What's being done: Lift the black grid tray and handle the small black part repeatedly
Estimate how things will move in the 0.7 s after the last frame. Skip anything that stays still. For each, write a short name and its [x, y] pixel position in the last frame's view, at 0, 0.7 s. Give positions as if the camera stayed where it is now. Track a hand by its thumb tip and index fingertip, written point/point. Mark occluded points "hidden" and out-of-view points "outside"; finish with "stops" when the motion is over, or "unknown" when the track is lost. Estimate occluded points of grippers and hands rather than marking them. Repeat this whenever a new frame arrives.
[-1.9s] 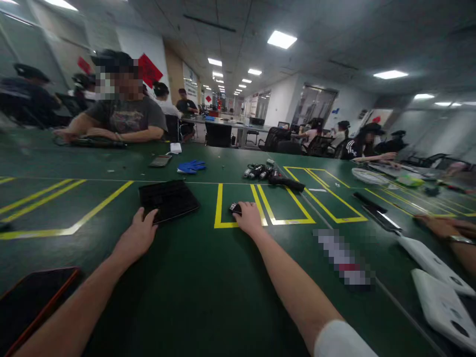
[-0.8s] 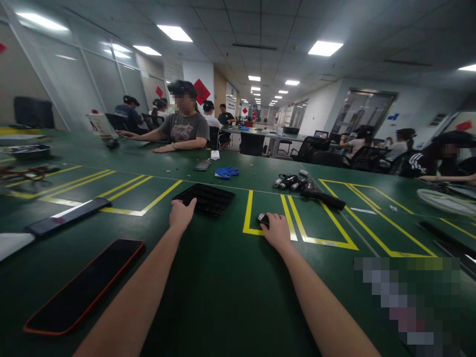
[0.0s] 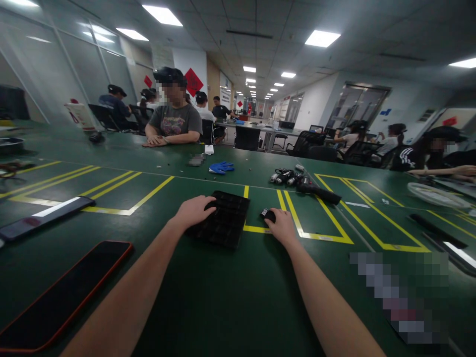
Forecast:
small black plastic bracket: [269, 215] [285, 220]
right hand: [267, 219]/[270, 210] [282, 224]/[283, 214]

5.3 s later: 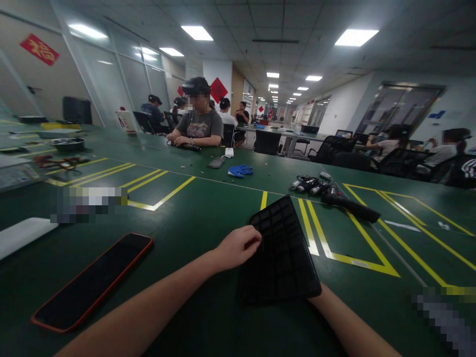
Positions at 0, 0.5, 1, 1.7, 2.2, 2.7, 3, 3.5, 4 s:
black grid tray: [278, 253] [273, 245] [268, 239] [210, 205] [212, 207] [212, 207] [212, 207] [213, 206] [229, 211]
small black plastic bracket: hidden hidden hidden [311, 232] [319, 237] [311, 231] [312, 231] [312, 231] [296, 232]
left hand: [259, 244]/[263, 246] [259, 238]/[256, 233] [252, 239]/[249, 226] [221, 206]/[225, 198] [252, 240]/[264, 234] [256, 241]/[255, 237] [252, 238]/[252, 239] [224, 205]/[211, 203] [231, 215]/[219, 211]

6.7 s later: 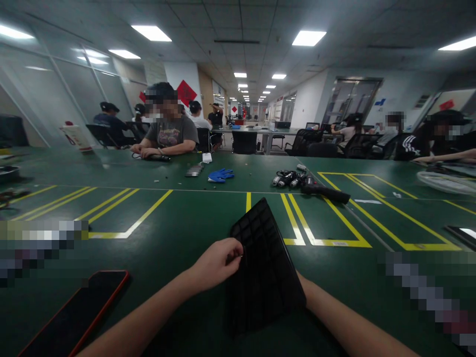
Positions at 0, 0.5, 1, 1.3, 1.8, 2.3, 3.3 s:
black grid tray: [263, 269] [263, 270] [241, 239] [202, 225] stops
tiny metal nut: [241, 256] hidden hidden hidden hidden [231, 253] hidden
left hand: [240, 260]/[242, 260] [239, 260]/[238, 246] [228, 244]/[224, 234] [201, 228]/[192, 229] [236, 262]/[251, 247] [263, 305]/[277, 293] [205, 226]/[193, 223]

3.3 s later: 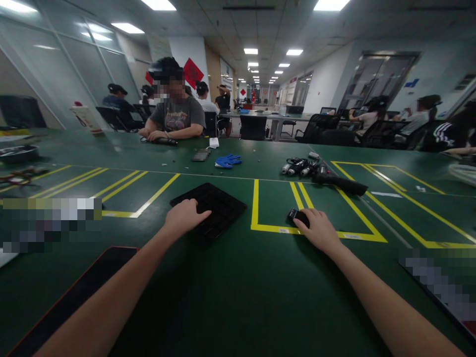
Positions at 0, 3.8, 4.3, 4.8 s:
black grid tray: [209, 210] hidden [271, 255] [252, 231]
left hand: [210, 210]/[198, 206] [235, 228]/[236, 227] [250, 254]/[249, 229] [238, 233]/[231, 217]

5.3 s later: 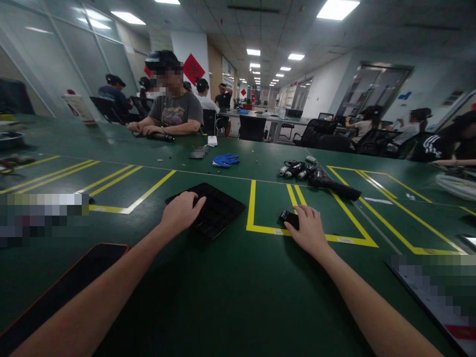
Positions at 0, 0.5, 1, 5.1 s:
black grid tray: [207, 209] [208, 211] [208, 211] [265, 253]
left hand: [205, 198]/[199, 200] [236, 256]/[254, 244] [255, 278]/[263, 267] [245, 252]/[244, 234]
right hand: [287, 221]/[291, 208] [256, 260]/[249, 241] [291, 220]/[292, 211] unknown

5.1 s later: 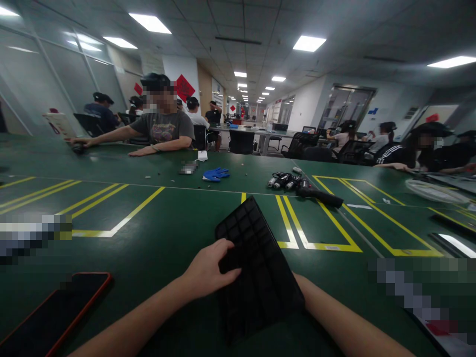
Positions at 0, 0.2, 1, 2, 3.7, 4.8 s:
black grid tray: [256, 268] [233, 238] [200, 231] [200, 231] hidden [258, 271]
left hand: [237, 269]/[236, 250] [221, 243]/[215, 232] [230, 276]/[248, 258] [198, 224]/[197, 222] [219, 253]/[217, 248] [230, 262]/[234, 262]

